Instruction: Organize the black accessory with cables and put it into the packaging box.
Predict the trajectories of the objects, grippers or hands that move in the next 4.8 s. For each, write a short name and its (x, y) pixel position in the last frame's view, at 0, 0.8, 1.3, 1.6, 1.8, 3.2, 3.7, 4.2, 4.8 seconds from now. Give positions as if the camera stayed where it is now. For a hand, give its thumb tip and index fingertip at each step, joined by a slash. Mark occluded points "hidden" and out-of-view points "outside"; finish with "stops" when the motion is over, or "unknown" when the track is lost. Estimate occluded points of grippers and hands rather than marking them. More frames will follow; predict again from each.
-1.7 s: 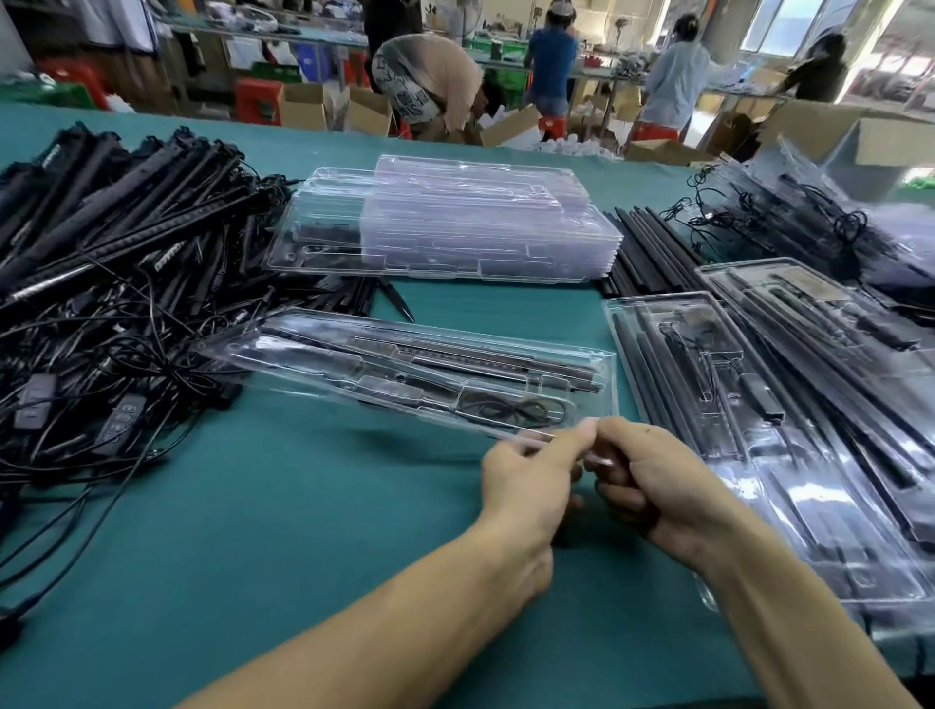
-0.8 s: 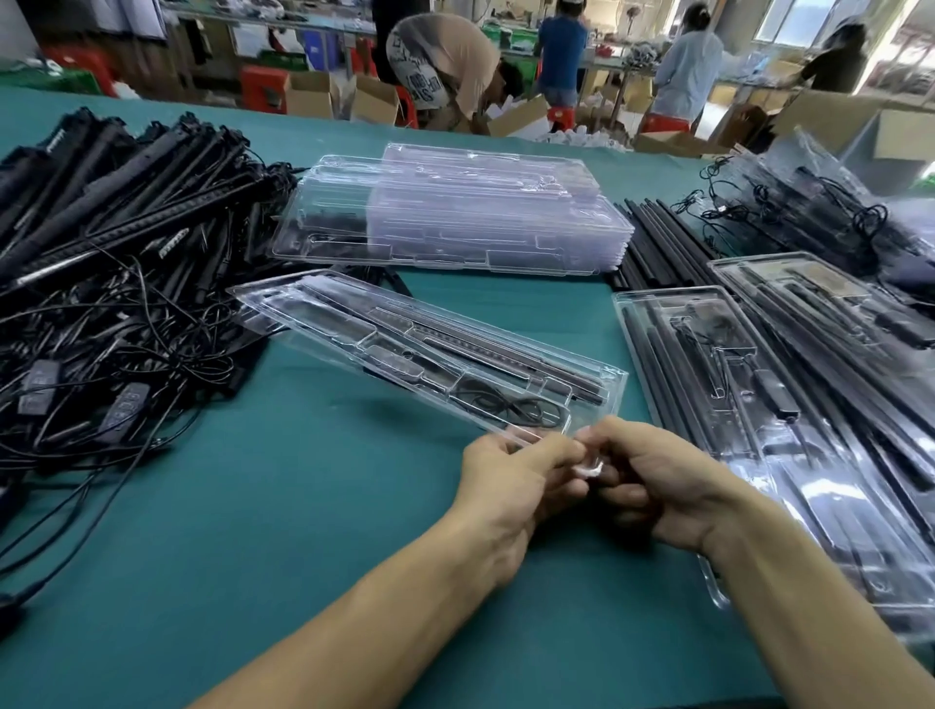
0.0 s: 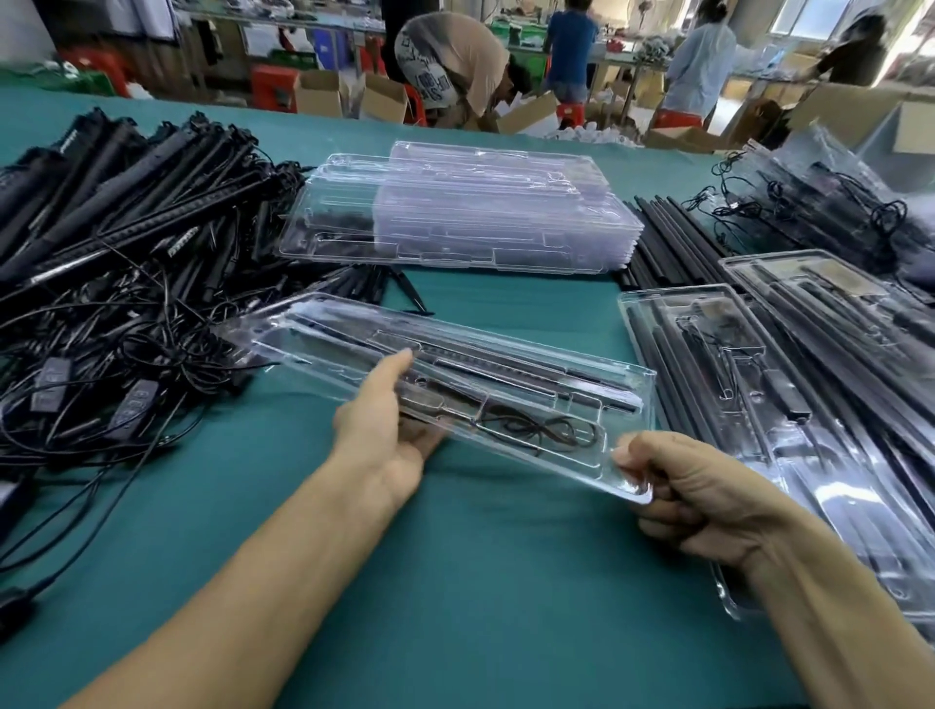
clear plastic clamshell packaging box: (446, 387) (439, 370) (422, 359) (419, 361) (416, 354) (507, 362) (500, 361) (498, 363) (461, 342)
black light bar with cable and controller: (435, 386) (427, 367) (419, 361) (418, 361) (413, 356) (492, 360) (485, 362) (484, 364) (448, 345)
left hand: (423, 355)/(420, 368) (436, 378)/(420, 374) (434, 368)/(401, 374) (438, 371)/(408, 372) (435, 369)/(405, 377) (233, 342)/(251, 364) (200, 334)/(213, 346) (225, 374)/(255, 413) (471, 349)/(428, 378)
right hand: (612, 466)/(648, 471) (607, 430)/(642, 447) (615, 394)/(616, 420) (608, 402)/(623, 423) (608, 383)/(605, 410) (488, 372)/(508, 377) (491, 378)/(508, 382) (485, 381)/(501, 383) (450, 365)/(455, 379)

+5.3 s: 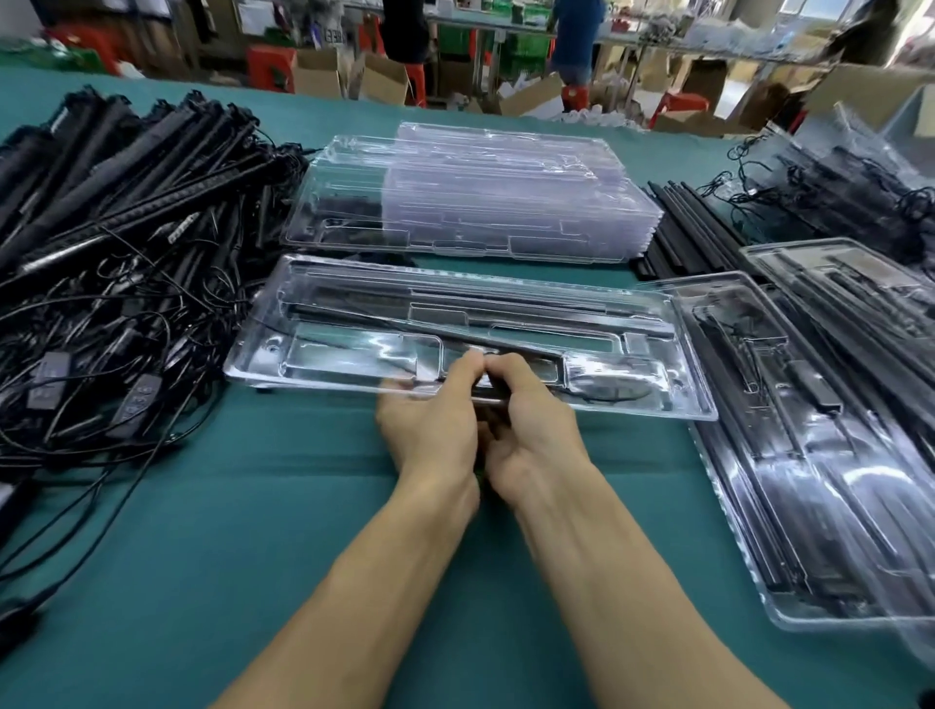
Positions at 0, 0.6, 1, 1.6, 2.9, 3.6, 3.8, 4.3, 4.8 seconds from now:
clear plastic clamshell packaging box: (472, 335) (439, 336) (456, 345) (436, 343) (457, 371) stops
black light bar with cable and controller: (460, 338) (430, 337) (438, 348) (422, 346) (449, 381) stops
left hand: (485, 349)/(439, 368) (469, 354)/(441, 364) (459, 360)/(424, 364) (469, 378)/(413, 362) (440, 373)/(458, 353) (465, 370)/(452, 372) (462, 368)/(451, 374) (451, 351)/(447, 359) (455, 366)/(441, 374)
right hand: (467, 365)/(471, 374) (458, 360)/(453, 366) (513, 434)/(488, 492) (502, 345)/(516, 281) (537, 360)/(522, 353) (551, 367)/(527, 332) (558, 393)/(532, 344) (568, 372)/(556, 350) (541, 377)/(568, 359)

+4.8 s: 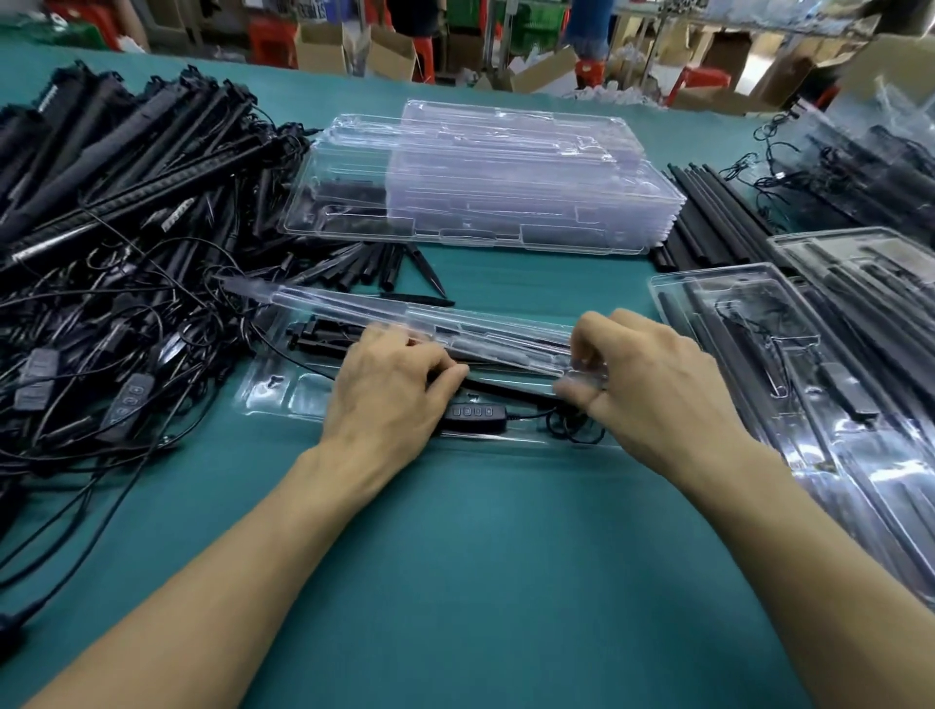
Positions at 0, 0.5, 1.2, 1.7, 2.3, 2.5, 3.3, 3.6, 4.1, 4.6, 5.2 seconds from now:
clear plastic clamshell packaging box: (459, 373) (458, 372) (463, 369) (464, 369) (468, 376) (468, 374) (475, 352) stops
left hand: (462, 364)/(448, 372) (486, 376)/(487, 352) (631, 463)/(580, 355) (643, 467)/(627, 379) (663, 483)/(623, 399) (661, 498)/(625, 397) (524, 413)/(519, 413) (480, 433)/(482, 409) (492, 410)/(487, 395) (508, 419)/(491, 370) (604, 453)/(586, 415)
right hand: (554, 379)/(584, 360) (639, 398)/(641, 358) (654, 387)/(645, 374) (652, 384)/(647, 371) (655, 372)/(647, 352) (687, 358)/(691, 335) (615, 424)/(597, 407) (619, 417)/(590, 397) (612, 425)/(595, 417) (618, 407)/(592, 402) (609, 425)/(595, 427)

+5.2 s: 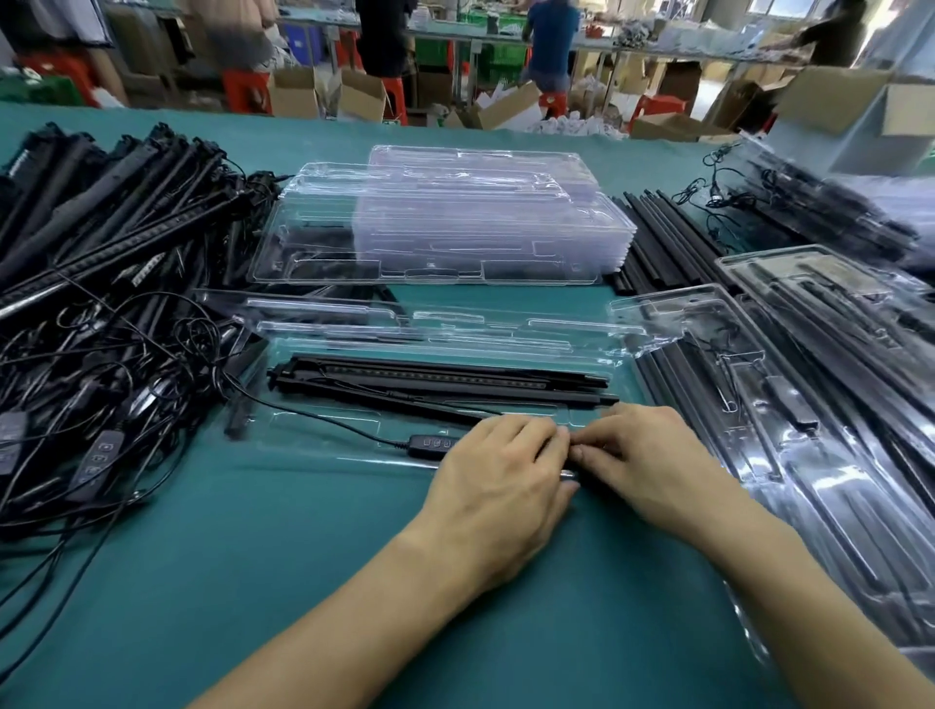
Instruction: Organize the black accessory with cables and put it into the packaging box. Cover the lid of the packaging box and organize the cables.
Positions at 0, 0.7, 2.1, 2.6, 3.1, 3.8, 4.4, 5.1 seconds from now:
clear plastic clamshell packaging box: (441, 387) (427, 402) (441, 397) (437, 404) (439, 400) (431, 401) (447, 406) (420, 408)
black light bar with cable and controller: (435, 411) (423, 413) (436, 405) (434, 406) (436, 400) (426, 399) (439, 408) (416, 407)
left hand: (567, 479)/(551, 441) (568, 495)/(580, 478) (414, 410)/(437, 415) (440, 405)/(448, 414) (417, 395)/(434, 408) (411, 398)/(408, 409) (447, 402)/(445, 429) (423, 406)/(420, 423)
right hand: (572, 450)/(560, 452) (590, 448)/(576, 441) (621, 423)/(638, 445) (627, 431)/(657, 453) (621, 447)/(652, 466) (633, 412)/(658, 452) (497, 414)/(457, 448) (622, 418)/(624, 456)

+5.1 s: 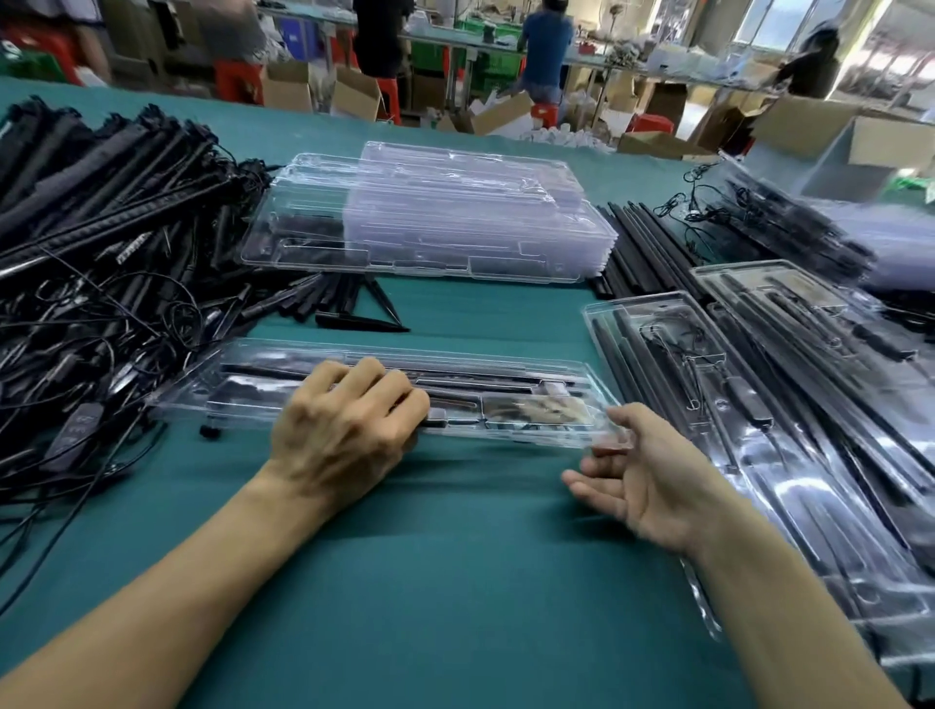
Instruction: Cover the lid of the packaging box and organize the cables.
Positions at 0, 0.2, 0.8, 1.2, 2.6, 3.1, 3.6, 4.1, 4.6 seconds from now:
clear plastic clamshell packaging box: (402, 393) (403, 393) (405, 387) (401, 386) (399, 378) (389, 361) (406, 368) (458, 363) (440, 367)
black light bar with cable and controller: (397, 392) (399, 390) (399, 389) (395, 389) (387, 379) (378, 364) (391, 368) (436, 360) (422, 366)
left hand: (405, 390)/(401, 407) (406, 391)/(399, 403) (397, 390)/(413, 402) (406, 389)/(411, 399) (396, 391)/(374, 385) (391, 376)/(369, 374) (397, 381)/(393, 380) (457, 383)/(433, 370) (446, 379)/(425, 375)
right hand: (595, 411)/(596, 445) (583, 417)/(592, 441) (580, 434)/(599, 453) (582, 429)/(609, 454) (570, 447)/(589, 480) (559, 431)/(574, 462) (574, 428)/(585, 460) (640, 429)/(650, 469) (626, 422)/(628, 452)

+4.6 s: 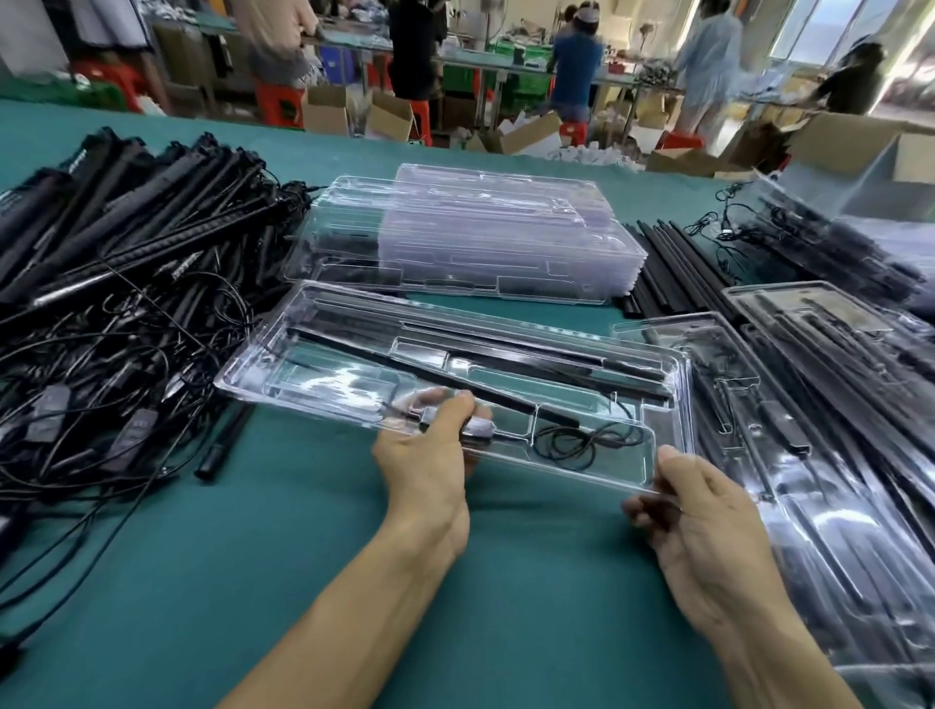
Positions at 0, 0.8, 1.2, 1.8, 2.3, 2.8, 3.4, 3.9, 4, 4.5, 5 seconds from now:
clear plastic clamshell packaging box: (470, 384) (465, 373) (461, 384) (473, 380) (478, 374) (506, 365) (523, 408) (534, 401) (537, 408) (495, 364) (434, 375)
black light bar with cable and controller: (453, 383) (444, 376) (443, 385) (458, 382) (463, 377) (494, 363) (516, 403) (522, 395) (525, 402) (491, 370) (424, 374)
left hand: (476, 396)/(455, 392) (476, 395)/(458, 396) (437, 377)/(442, 397) (486, 400)/(468, 399) (503, 395)/(475, 398) (436, 374)/(450, 387) (374, 466)/(399, 453) (406, 452)/(425, 436) (397, 456)/(417, 435) (270, 348)/(344, 366) (454, 394)/(445, 400)
right hand: (656, 445)/(657, 476) (656, 441)/(653, 454) (653, 430)/(650, 453) (654, 441)/(656, 448) (664, 428)/(677, 432) (709, 384)/(715, 387) (724, 346)/(722, 353) (702, 352)/(690, 360) (721, 347)/(702, 358) (681, 393)/(683, 397) (599, 424)/(603, 431)

